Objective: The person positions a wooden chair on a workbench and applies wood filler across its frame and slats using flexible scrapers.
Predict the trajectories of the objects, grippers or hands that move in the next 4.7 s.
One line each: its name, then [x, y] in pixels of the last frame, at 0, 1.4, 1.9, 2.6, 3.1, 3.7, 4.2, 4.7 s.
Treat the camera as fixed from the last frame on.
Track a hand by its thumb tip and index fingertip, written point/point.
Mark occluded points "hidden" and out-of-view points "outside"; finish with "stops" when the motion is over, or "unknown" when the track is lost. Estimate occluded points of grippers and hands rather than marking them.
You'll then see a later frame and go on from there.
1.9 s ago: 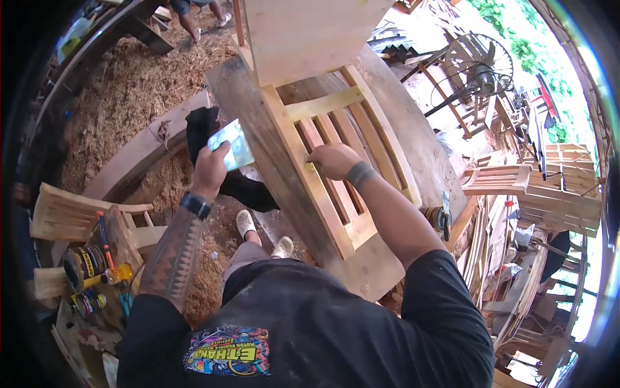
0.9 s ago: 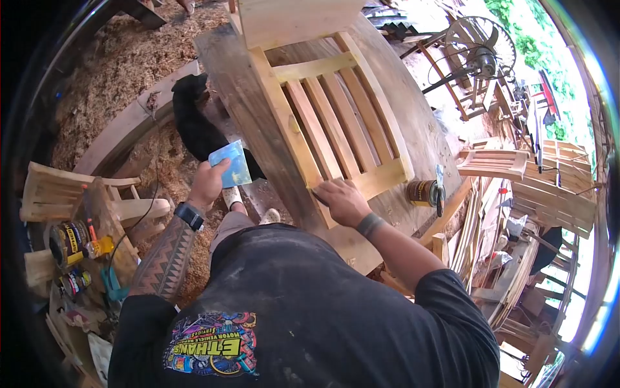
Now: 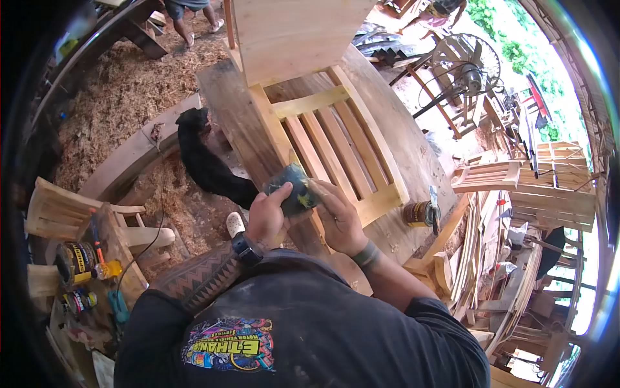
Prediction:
large blue-green scraper with filler: [291, 189] [256, 187] [246, 146] [242, 146] [245, 153] [268, 152] [248, 138] [228, 133]
small dark blue scraper: [316, 188] [346, 237] [303, 260] [316, 242] [373, 249] [269, 207] [315, 226] hidden
left hand: [286, 184]/[298, 181] [246, 180]/[258, 181] [242, 134]/[251, 141] [241, 134]/[249, 142] [244, 141]/[251, 150] [265, 141]/[278, 153] [245, 126]/[256, 134] [226, 123]/[236, 133]
right hand: [322, 203]/[314, 183] [351, 231]/[345, 228] [306, 263]/[310, 260] [322, 245]/[325, 242] [373, 255]/[379, 250] [268, 203]/[281, 186] [297, 232]/[314, 227] [314, 236]/[319, 232]

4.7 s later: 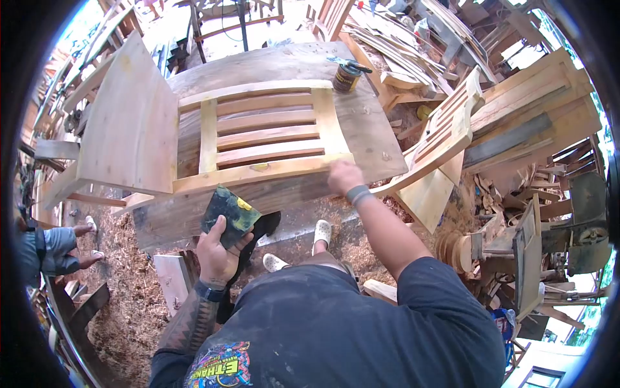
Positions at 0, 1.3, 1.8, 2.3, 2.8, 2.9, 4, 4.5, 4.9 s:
wooden slat-back chair: [208, 136] [208, 136] [208, 136] [209, 137] [213, 135] [212, 138] [220, 139] [251, 126] [264, 128]
large blue-green scraper with filler: [230, 217] [292, 110] [224, 179] [220, 173] [211, 171] [206, 183] [199, 180] [209, 154] [228, 176]
small dark blue scraper: hidden [318, 94] [301, 76] [309, 81] [316, 85] [313, 83] [338, 114] [369, 150] [376, 165]
left hand: [220, 217]/[231, 210] [287, 111]/[293, 106] [220, 180]/[221, 176] [214, 175]/[213, 173] [206, 173]/[204, 167] [200, 186]/[199, 181] [194, 183]/[194, 178] [204, 156]/[207, 150] [222, 179]/[228, 173]
right hand: [335, 174]/[332, 169] [329, 98]/[318, 92] [309, 68]/[308, 76] [315, 71]/[315, 83] [320, 74]/[318, 88] [317, 72]/[315, 84] [345, 113]/[345, 113] [380, 142]/[370, 149] [387, 161]/[376, 169]

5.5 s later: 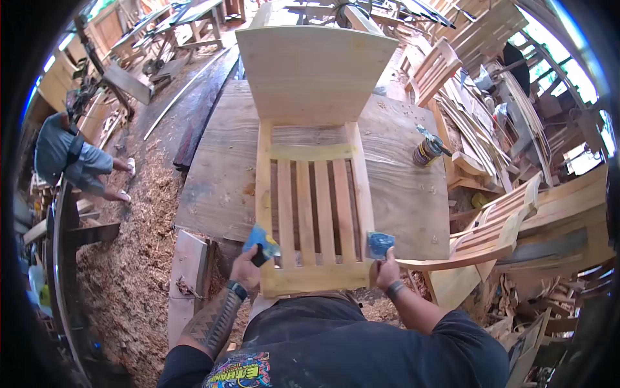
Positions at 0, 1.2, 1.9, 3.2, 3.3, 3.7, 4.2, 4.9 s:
wooden slat-back chair: [310, 152] [295, 151] stops
large blue-green scraper with filler: [262, 245] [291, 178] [262, 156] [244, 179] stops
small dark blue scraper: [380, 244] [310, 181] [340, 135] [336, 120] [336, 126] stops
left hand: [255, 245]/[266, 243] [291, 172]/[293, 180] [260, 156]/[264, 159] [238, 182]/[242, 182] stops
right hand: [393, 246]/[380, 253] [325, 196]/[313, 180] [347, 139]/[340, 134] [343, 128]/[338, 119] [342, 131]/[338, 121] [344, 137]/[339, 123] [347, 128]/[336, 124] [346, 127]/[337, 125]

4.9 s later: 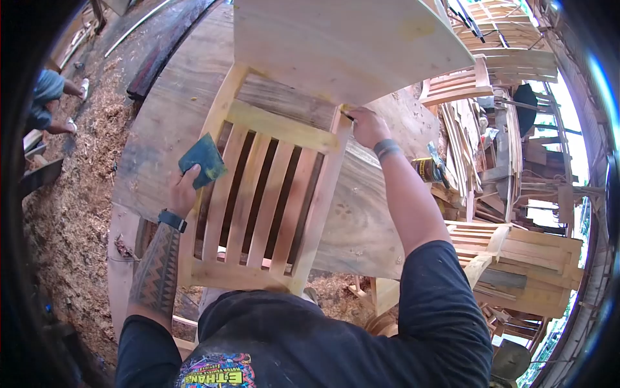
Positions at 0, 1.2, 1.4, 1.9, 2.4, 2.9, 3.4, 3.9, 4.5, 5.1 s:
small dark blue scraper: [348, 115] [355, 108] [345, 114] [343, 134] [346, 109] [337, 161] [350, 138] [336, 102] [352, 134] [354, 125]
right hand: [359, 122]/[347, 112] [361, 112]/[353, 101] [352, 129]/[349, 112] [351, 149]/[350, 135] [354, 117]/[345, 107] [347, 167]/[337, 157] [363, 152]/[343, 141] [345, 110]/[341, 111] [362, 138]/[350, 133] [363, 129]/[352, 125]

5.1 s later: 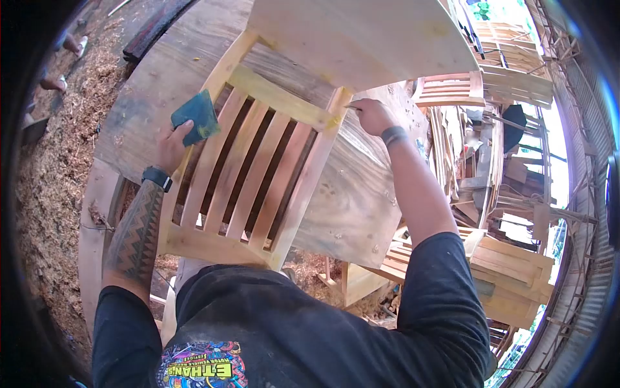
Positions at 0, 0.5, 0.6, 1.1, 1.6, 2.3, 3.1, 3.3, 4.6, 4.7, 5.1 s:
large blue-green scraper with filler: [196, 117] [196, 117] [196, 116] [199, 116] [195, 217] [220, 274] [216, 272] [201, 268] [192, 279] [193, 286] [197, 291]
small dark blue scraper: [353, 108] [330, 142] [325, 155] [299, 217] [333, 168] [323, 204] [323, 151] [313, 184] [304, 219] [305, 227] [313, 193]
left hand: [188, 121]/[194, 118] [187, 121]/[192, 120] [187, 125]/[190, 125] [191, 118]/[198, 119] [188, 223]/[196, 216] [213, 280]/[213, 271] [206, 279]/[209, 271] [194, 275]/[198, 268] [181, 283]/[182, 276] [183, 290]/[185, 282] [187, 295]/[190, 288]
right hand: [360, 112]/[350, 107] [338, 149]/[329, 135] [333, 163]/[326, 152] [307, 225]/[301, 209] [337, 186]/[322, 176] [329, 197]/[324, 192] [334, 160]/[322, 147] [324, 194]/[317, 186] [312, 232]/[296, 226] [311, 241]/[297, 234] [323, 205]/[315, 196]

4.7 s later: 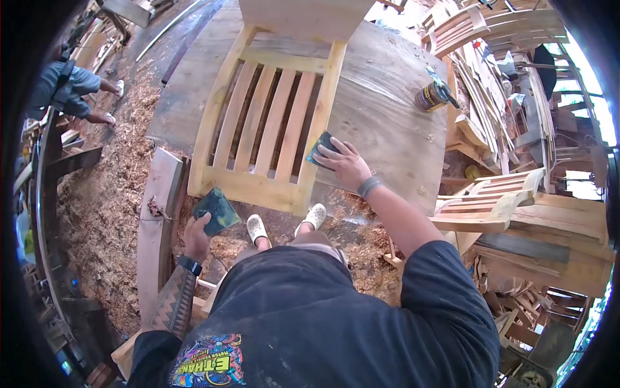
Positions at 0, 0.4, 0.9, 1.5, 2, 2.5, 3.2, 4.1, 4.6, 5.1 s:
large blue-green scraper with filler: [216, 211] [217, 213] [210, 202] [213, 186] [209, 194] [212, 181] [250, 174] [263, 143] [197, 128] [180, 125]
small dark blue scraper: [323, 150] [321, 115] [302, 197] [298, 219] [303, 223] [335, 199] [322, 202] [320, 145] [219, 130] [213, 125]
left hand: [205, 212]/[209, 209] [206, 214]/[211, 210] [200, 204]/[206, 200] [201, 187]/[207, 183] [198, 194]/[205, 192] [201, 181]/[208, 177] [238, 176]/[246, 168] [251, 138]/[264, 138] [188, 123]/[205, 117] [172, 123]/[185, 123]
right hand: [333, 166]/[316, 158] [332, 123]/[325, 120] [310, 203]/[306, 197] [305, 231]/[299, 219] [301, 237]/[294, 221] [334, 197]/[333, 184] [326, 211]/[319, 199] [327, 148]/[320, 135] [217, 136]/[220, 110] [212, 134]/[213, 118]

